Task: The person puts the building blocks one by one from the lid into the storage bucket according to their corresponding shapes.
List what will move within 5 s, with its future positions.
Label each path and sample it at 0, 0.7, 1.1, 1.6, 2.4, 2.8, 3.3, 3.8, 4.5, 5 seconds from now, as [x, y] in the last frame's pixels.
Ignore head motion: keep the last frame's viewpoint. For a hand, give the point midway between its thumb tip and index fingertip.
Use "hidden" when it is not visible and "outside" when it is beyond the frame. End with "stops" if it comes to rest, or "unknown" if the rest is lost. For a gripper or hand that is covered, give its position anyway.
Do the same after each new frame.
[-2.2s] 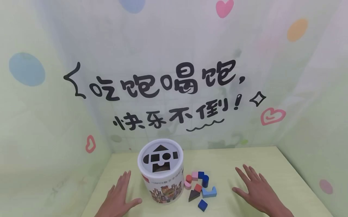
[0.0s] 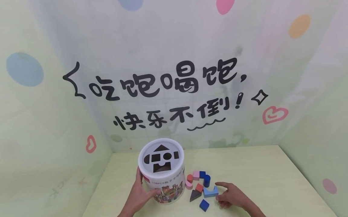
light blue arch block: [210, 192] [211, 193] [211, 193] [212, 187] [202, 184] [196, 183] [188, 178] [177, 174] [168, 168] [162, 166]
right hand: [211, 191] [210, 192] [210, 192] [211, 186] [201, 182] [195, 180] [187, 175] [177, 171] [168, 166] [163, 163]

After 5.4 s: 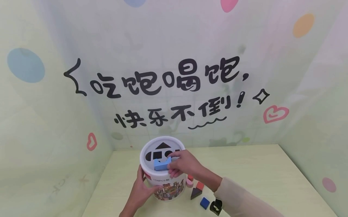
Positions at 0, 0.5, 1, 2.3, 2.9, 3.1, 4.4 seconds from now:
right hand: [162, 162] [162, 161] [164, 160] [190, 153] [196, 161] [197, 163] [201, 176]

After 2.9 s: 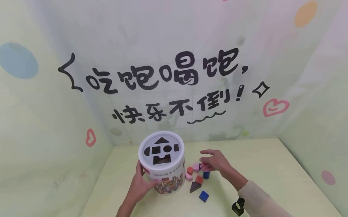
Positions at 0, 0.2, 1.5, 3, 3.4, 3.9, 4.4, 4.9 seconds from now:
dark blue cylinder block: [206, 175] [206, 175] [206, 172] [198, 166] [192, 167] [188, 166] [186, 162] [182, 156]
right hand: [195, 156] [196, 158] [200, 171] [190, 165] [184, 166] [180, 166] [178, 163] [174, 157]

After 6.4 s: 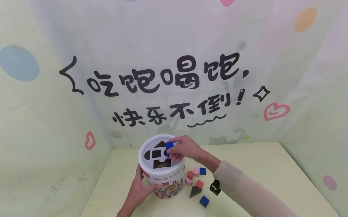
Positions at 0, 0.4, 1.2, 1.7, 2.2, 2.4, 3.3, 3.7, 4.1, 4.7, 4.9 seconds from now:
right hand: [162, 149] [159, 147] [163, 147] [176, 142] [186, 142] [187, 144] [192, 161] [193, 167] stops

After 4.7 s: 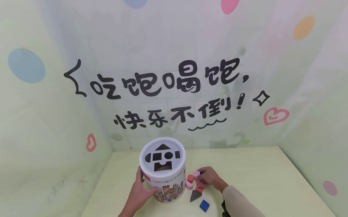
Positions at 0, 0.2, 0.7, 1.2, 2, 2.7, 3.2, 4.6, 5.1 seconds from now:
pink cube block: [197, 174] [196, 172] [195, 166] [194, 161] [192, 153] [189, 148] [186, 148] [161, 153] [160, 153]
right hand: [192, 174] [192, 171] [191, 166] [187, 161] [186, 153] [184, 147] [180, 148] [155, 155] [154, 156]

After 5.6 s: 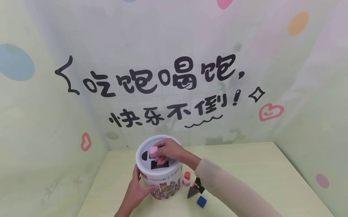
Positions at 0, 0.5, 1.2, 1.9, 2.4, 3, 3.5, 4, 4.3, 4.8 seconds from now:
red cylinder block: [187, 175] [187, 175] [187, 175] [187, 175] [187, 175] [187, 174] [188, 170] [186, 159] [188, 154] [189, 147]
right hand: [147, 153] [157, 146] [183, 143] [185, 161] [182, 170] [182, 173] [182, 170] [180, 159] [181, 154] [183, 147]

